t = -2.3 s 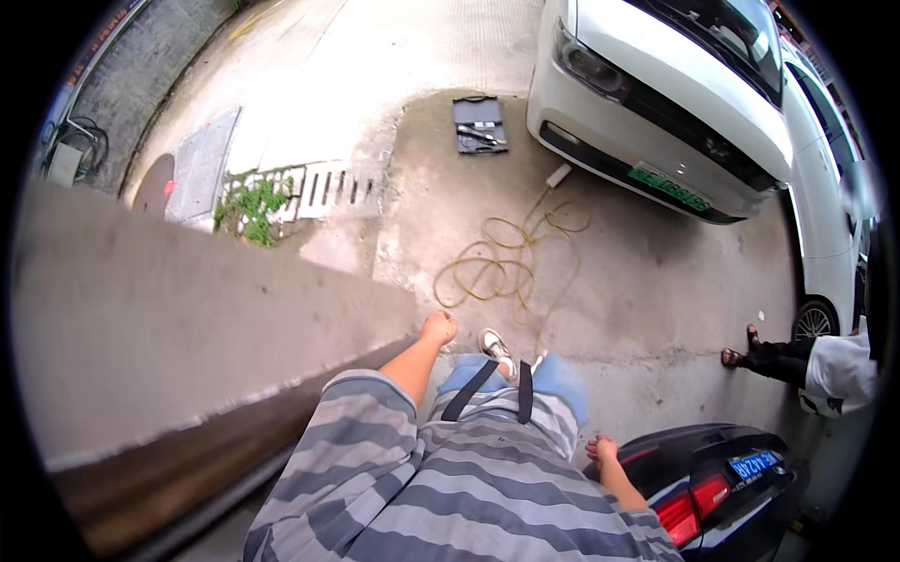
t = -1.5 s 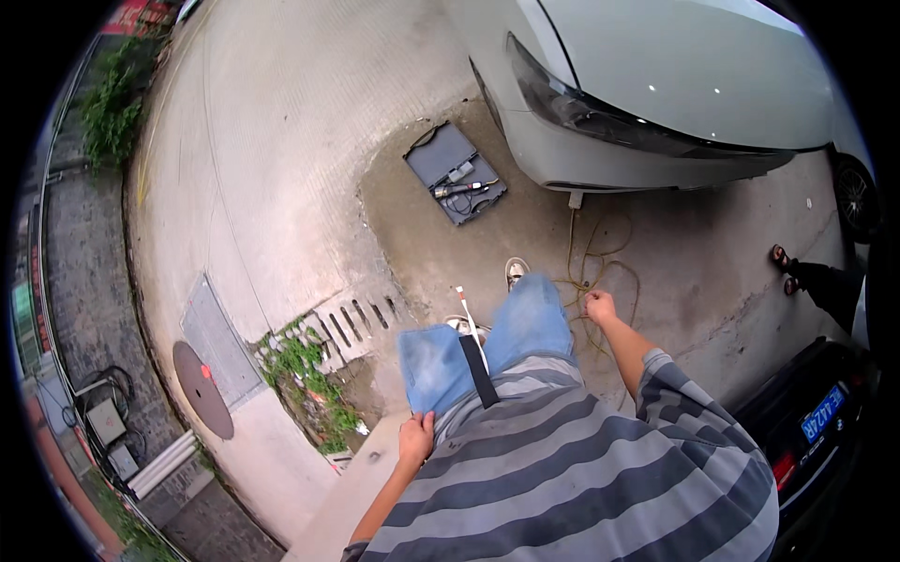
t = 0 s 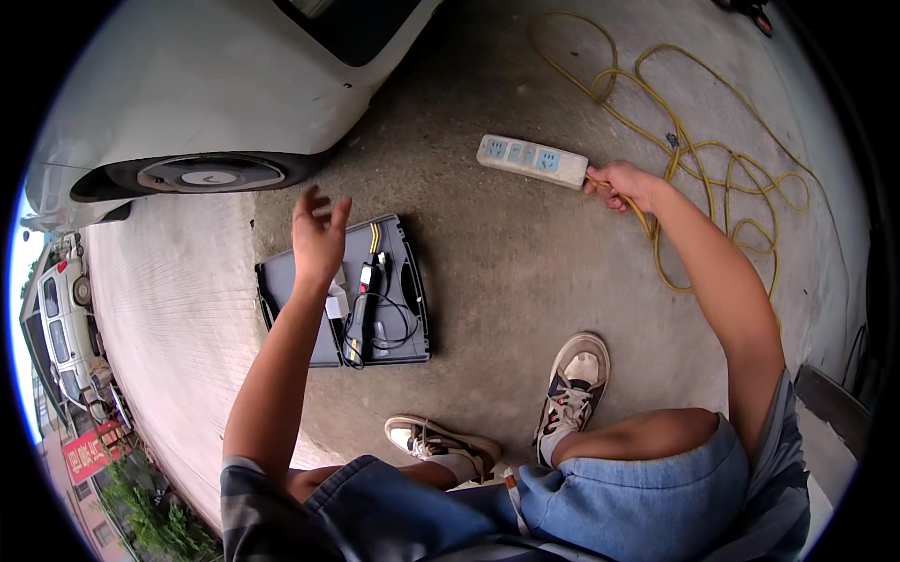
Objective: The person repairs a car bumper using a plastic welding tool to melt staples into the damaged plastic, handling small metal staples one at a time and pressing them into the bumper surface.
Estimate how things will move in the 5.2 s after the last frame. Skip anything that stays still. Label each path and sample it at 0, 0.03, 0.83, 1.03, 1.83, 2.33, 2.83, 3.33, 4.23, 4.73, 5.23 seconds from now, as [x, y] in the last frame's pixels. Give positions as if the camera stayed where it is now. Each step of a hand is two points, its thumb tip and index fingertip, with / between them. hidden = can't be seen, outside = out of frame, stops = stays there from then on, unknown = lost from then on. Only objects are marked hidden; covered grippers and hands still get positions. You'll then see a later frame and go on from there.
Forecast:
white power strip with yellow cord: [532, 160] [531, 161] [522, 169] [517, 167] [501, 196] [490, 197] [469, 191] stops
black plastic welding gun with brass prongs: [367, 298] [367, 298] [367, 298] [367, 298] [367, 298] [367, 298] [324, 290] [168, 396] [176, 376] [173, 388] [176, 380]
left hand: [350, 202]/[316, 193] [349, 186]/[302, 180] [341, 122]/[280, 143] [341, 120]/[279, 143] [340, 111]/[283, 136] [340, 175]/[293, 161] [341, 292]/[326, 289] [168, 375]/[174, 366] [144, 374]/[150, 377] [165, 317]/[172, 325] [169, 323]/[176, 330]
right hand: [587, 171]/[592, 197] [585, 169]/[592, 196] [589, 189]/[578, 178] [587, 184]/[576, 161] [577, 197]/[551, 179] [552, 187]/[533, 153] [459, 291]/[443, 278] [369, 269]/[359, 266] [796, 254]/[796, 247] [475, 178]/[487, 177] [479, 186]/[477, 177]

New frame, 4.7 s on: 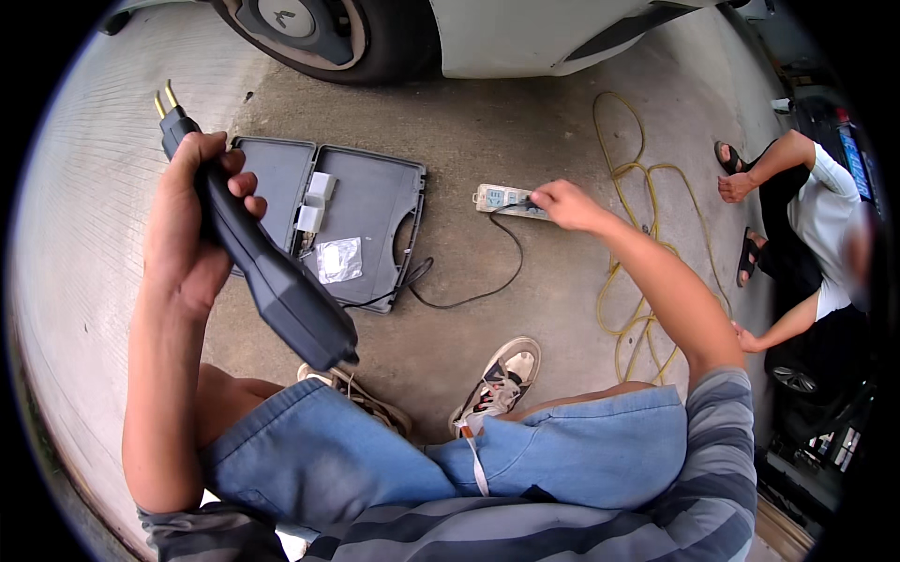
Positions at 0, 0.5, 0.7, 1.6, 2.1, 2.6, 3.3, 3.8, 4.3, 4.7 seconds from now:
black plastic welding gun with brass prongs: [246, 242] [234, 246] [239, 239] [246, 221] [250, 221] [477, 248] [513, 284] [506, 283] [507, 284] [510, 274]
small metal staple: hidden hidden hidden hidden hidden hidden hidden hidden [310, 242] [361, 199]
left hand: [223, 129]/[215, 147] [215, 141]/[210, 159] [227, 136]/[220, 153] [238, 126]/[233, 141] [240, 124]/[237, 140] [411, 193]/[400, 205] [300, 258]/[289, 257] [302, 261]/[301, 270] [305, 239]/[309, 244] [359, 188]/[369, 205]
right hand: [536, 197]/[537, 199] [523, 202]/[523, 193] [525, 205]/[525, 196] [526, 204]/[527, 199] [520, 207]/[519, 203] [453, 268]/[450, 253] [513, 306]/[519, 281] [508, 306]/[513, 280] [507, 310]/[513, 284] [510, 302]/[519, 278]

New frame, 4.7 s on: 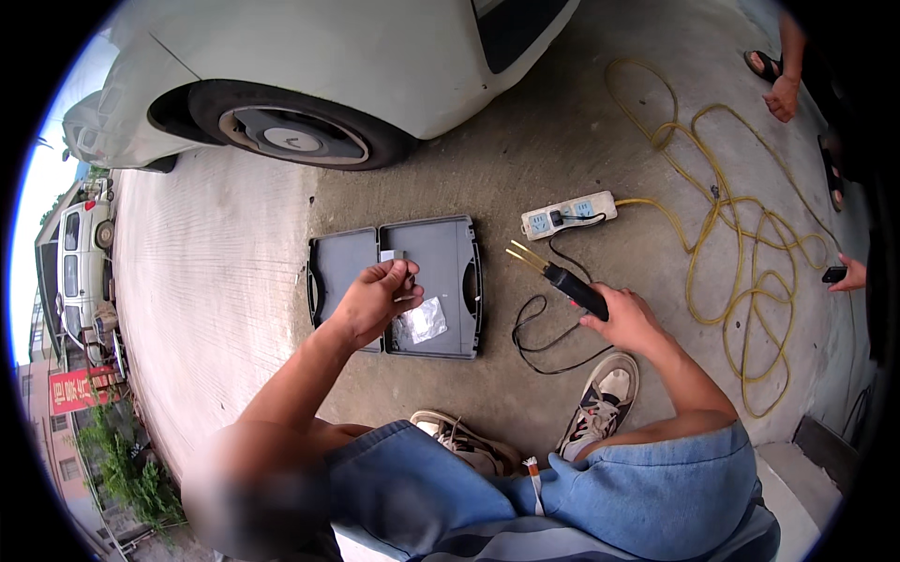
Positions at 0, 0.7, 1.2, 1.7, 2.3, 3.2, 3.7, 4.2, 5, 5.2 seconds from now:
black plastic welding gun with brass prongs: [581, 294] [651, 276] [645, 280] [604, 292] [591, 302] [579, 328] [575, 331] [565, 330] [607, 272] [608, 279]
small metal staple: [408, 270] hidden hidden [378, 208] [479, 229] [483, 274] [494, 277] [474, 266] [593, 149] [592, 161]
left hand: [403, 261]/[416, 272] [434, 106]/[407, 103] [435, 107]/[405, 101] [380, 205]/[380, 201] [458, 197]/[479, 201] [471, 267]/[495, 254] [494, 272]/[501, 261] [453, 229]/[522, 261] [460, 119]/[376, 122] [460, 117]/[382, 121]
right hand: [586, 323]/[591, 294] [647, 311]/[653, 279] [633, 311]/[642, 286] [600, 325]/[605, 300] [588, 331]/[592, 302] [570, 360]/[572, 327] [566, 364]/[571, 336] [550, 368]/[556, 336] [594, 277]/[591, 269] [595, 286]/[596, 277]

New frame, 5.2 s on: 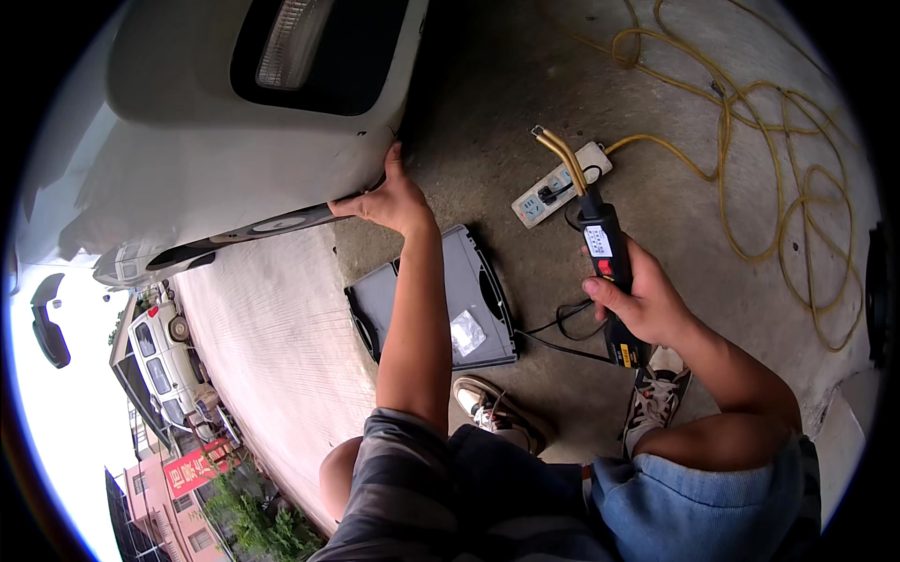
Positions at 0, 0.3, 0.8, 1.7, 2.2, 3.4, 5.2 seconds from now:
black plastic welding gun with brass prongs: [606, 264] [602, 270] [634, 274] [618, 262] [582, 196] [527, 154] [495, 225]
small metal staple: [537, 131] [525, 146] [574, 141] [534, 145] [456, 112] [411, 118] [385, 125]
left hand: [395, 143]/[328, 186] [399, 139]/[334, 180] [396, 140]/[339, 177] [407, 126]/[336, 174] [421, 105]/[349, 186] [437, 87]/[359, 186] [437, 94]/[348, 199]
right hand: [588, 281]/[595, 263] [585, 293]/[591, 271] [612, 297]/[613, 262] [599, 284]/[608, 263] [572, 229]/[590, 195] [532, 184]/[548, 139] [472, 227]/[490, 219]

